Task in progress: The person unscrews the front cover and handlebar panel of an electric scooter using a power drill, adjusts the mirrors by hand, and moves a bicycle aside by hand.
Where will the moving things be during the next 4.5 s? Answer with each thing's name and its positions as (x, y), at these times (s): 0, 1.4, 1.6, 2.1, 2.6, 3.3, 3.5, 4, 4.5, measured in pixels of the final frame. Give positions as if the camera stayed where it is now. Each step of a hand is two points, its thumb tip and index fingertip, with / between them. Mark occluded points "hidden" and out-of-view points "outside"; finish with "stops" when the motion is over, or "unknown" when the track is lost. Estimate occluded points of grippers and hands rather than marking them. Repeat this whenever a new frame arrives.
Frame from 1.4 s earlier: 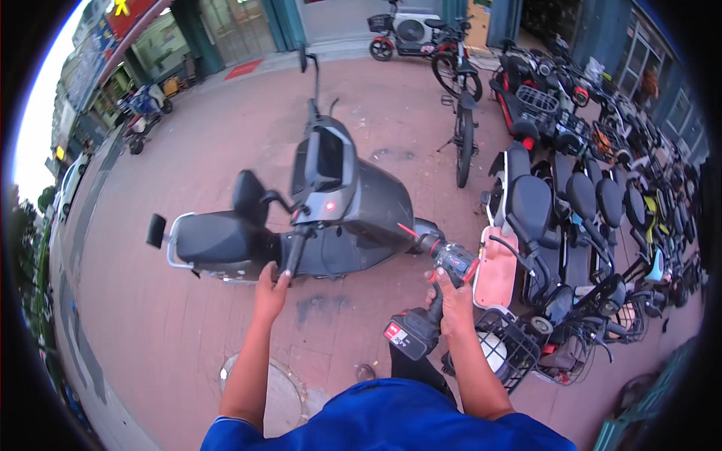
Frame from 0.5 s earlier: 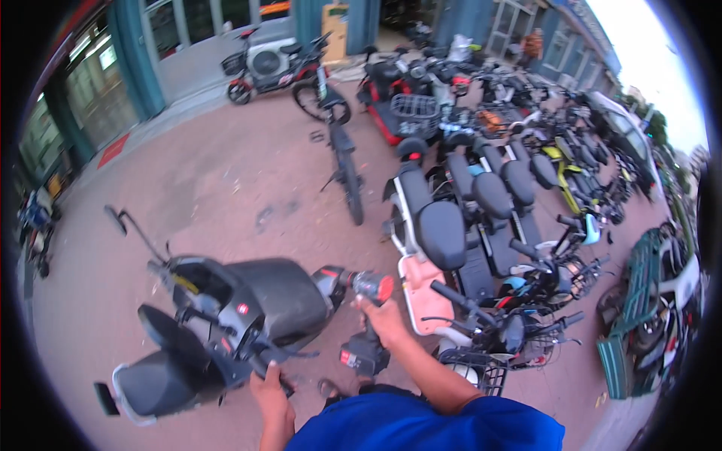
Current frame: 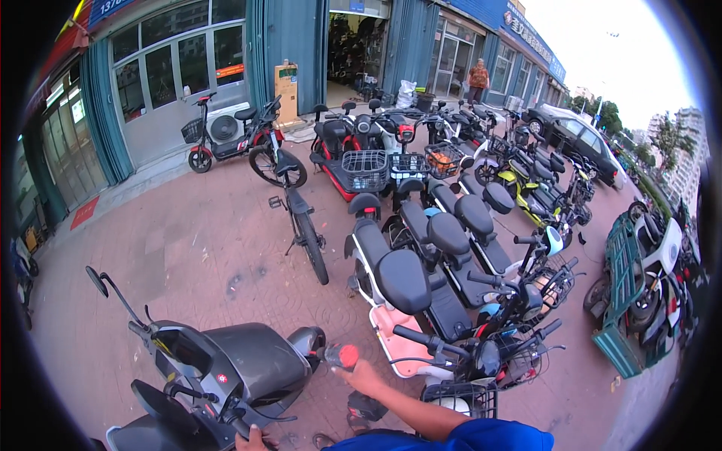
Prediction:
red and black cordless drill: (341, 356) outside outside hidden hidden hidden hidden hidden hidden
gray electric scooter: (220, 389) (221, 416) stops
right hand: (336, 370)/(345, 372) outside outside unknown

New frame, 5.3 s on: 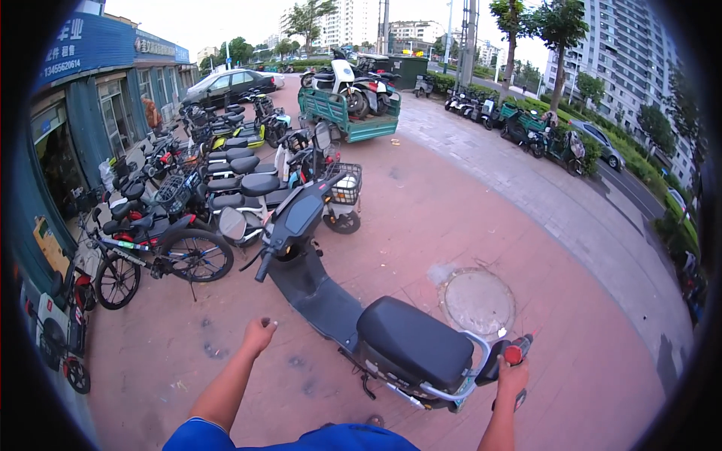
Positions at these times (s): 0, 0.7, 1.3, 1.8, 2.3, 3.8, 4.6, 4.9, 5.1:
red and black cordless drill: (516, 353) (507, 372) (508, 366) (511, 372) (511, 362) (415, 407) (327, 406) (308, 416) (290, 416)
gray electric scooter: (350, 316) (345, 313) (342, 312) (344, 313) (339, 310) (310, 347) (307, 346) (300, 348) (295, 348)
left hand: (275, 323)/(268, 320) (272, 269)/(267, 269) (284, 272)/(279, 274) (283, 269)/(279, 272) (287, 271)/(282, 272) (203, 357)/(197, 357) (191, 347)/(177, 334) (189, 349)/(181, 334) (191, 358)/(188, 347)
right hand: (503, 358)/(522, 357) (495, 373)/(511, 378) (490, 368)/(510, 373) (492, 370)/(507, 380) (493, 364)/(511, 373) (402, 415)/(415, 408) (322, 419)/(329, 410) (303, 427)/(312, 420) (284, 427)/(291, 420)

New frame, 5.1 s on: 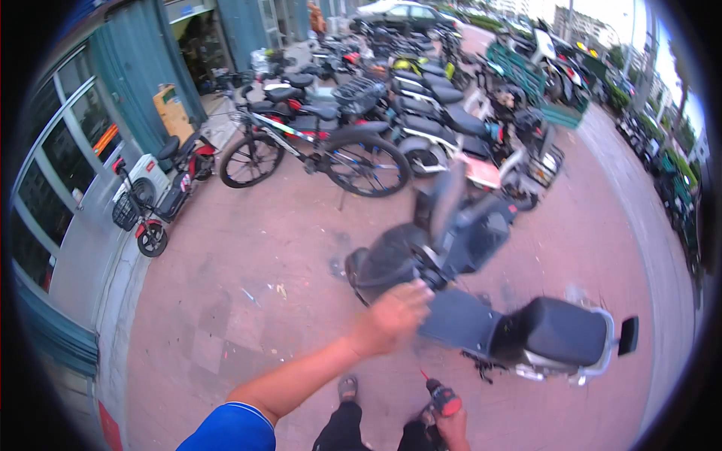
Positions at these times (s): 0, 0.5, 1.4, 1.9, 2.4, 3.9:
red and black cordless drill: (444, 399) (399, 382) (443, 355) (440, 354) (441, 321) (444, 311)
gray electric scooter: (468, 321) (440, 298) (415, 361) (393, 365) (400, 326) (405, 335)
left hand: (416, 322)/(426, 309) (417, 330)/(414, 321) (421, 337)/(427, 331) (460, 365)/(459, 354) (485, 382)/(487, 380) (480, 381)/(489, 384)
right hand: (431, 409)/(441, 403) (391, 392)/(400, 383) (424, 353)/(445, 350) (423, 349)/(440, 350) (423, 328)/(438, 325) (425, 322)/(433, 318)

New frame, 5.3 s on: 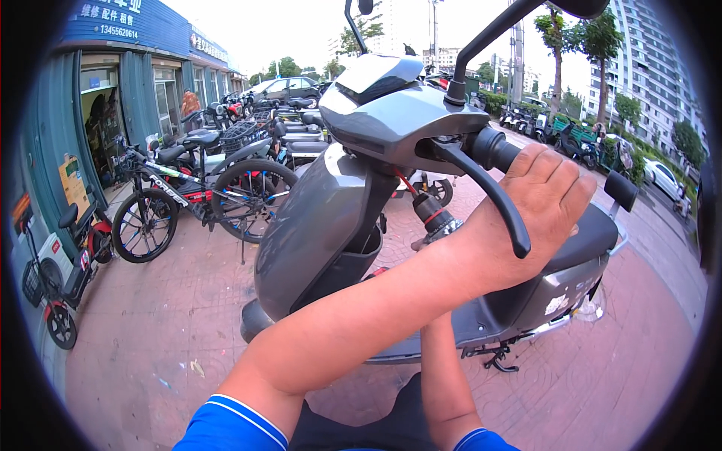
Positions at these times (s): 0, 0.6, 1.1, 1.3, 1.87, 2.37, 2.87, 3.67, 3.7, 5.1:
red and black cordless drill: (440, 223) (419, 228) (416, 231) (415, 232) (414, 235) (410, 234) (412, 233) (409, 228) (409, 228) (453, 339)
gray electric scooter: (355, 254) (358, 260) (357, 257) (360, 258) (358, 259) (354, 265) (353, 265) (353, 265) (353, 265) (397, 315)
left hand: (569, 228)/(592, 184) (549, 226)/(581, 170) (546, 226)/(585, 169) (548, 228)/(585, 170) (554, 238)/(583, 172) (555, 240)/(576, 171) (550, 237)/(573, 166) (533, 238)/(556, 165) (532, 239)/(555, 165) (362, 239)/(387, 236)
right hand: (415, 254)/(422, 246) (397, 273)/(418, 250) (407, 261)/(411, 244) (395, 267)/(416, 243) (401, 275)/(408, 252) (382, 277)/(404, 251) (387, 275)/(411, 250) (382, 274)/(412, 246) (383, 273)/(412, 247) (444, 365)/(427, 335)

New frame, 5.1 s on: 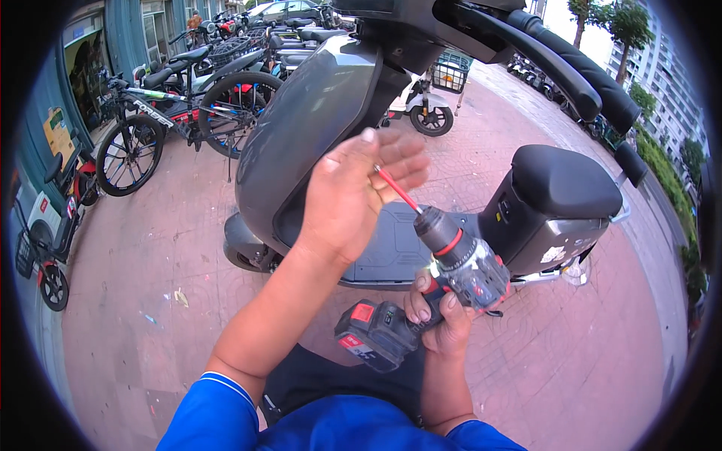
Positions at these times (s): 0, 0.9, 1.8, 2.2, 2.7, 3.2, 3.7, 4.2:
red and black cordless drill: (463, 268) (420, 211) (471, 149) (472, 148) (472, 147) (474, 153) (475, 153) (416, 188)
left hand: (367, 128)/(395, 131) (447, 98)/(453, 112) (425, 65)/(430, 69) (426, 62)/(430, 66) (431, 58)/(430, 62) (432, 50)/(434, 60) (430, 46)/(433, 56) (431, 53)/(438, 63)
right hand: (453, 300)/(431, 260) (415, 200)/(429, 170) (421, 160)/(424, 143) (419, 156)/(423, 139) (420, 154)/(421, 138) (424, 161)/(427, 146) (423, 166)/(426, 148) (424, 176)/(430, 163)

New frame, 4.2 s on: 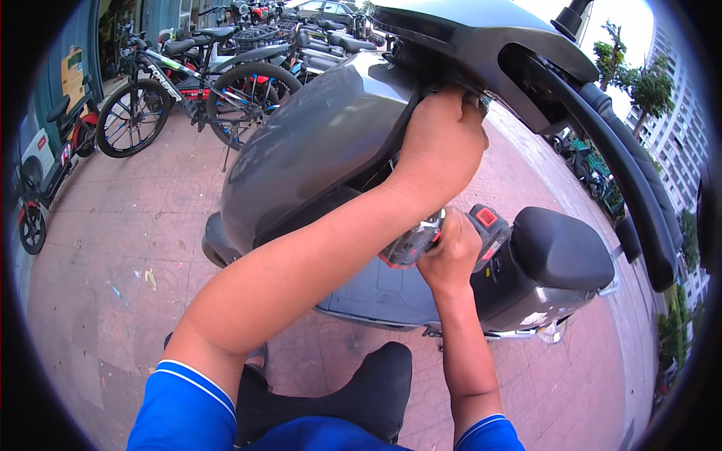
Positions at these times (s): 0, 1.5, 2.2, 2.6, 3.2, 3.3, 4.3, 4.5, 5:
red and black cordless drill: (415, 240) (427, 247) (424, 243) (417, 238) (416, 237) (416, 238) (426, 252) (425, 272) (401, 349)
left hand: (471, 99)/(474, 111) (503, 121)/(504, 132) (506, 120)/(505, 128) (501, 115)/(502, 122) (509, 117)/(512, 138) (514, 117)/(516, 134) (520, 124)/(521, 140) (493, 151)/(502, 165) (408, 252)/(412, 259)
right hand: (426, 228)/(436, 217) (437, 254)/(448, 216) (437, 237)/(446, 209) (430, 232)/(439, 208) (429, 236)/(436, 212) (428, 234)/(438, 213) (432, 243)/(448, 236) (432, 267)/(446, 256) (399, 363)/(406, 348)

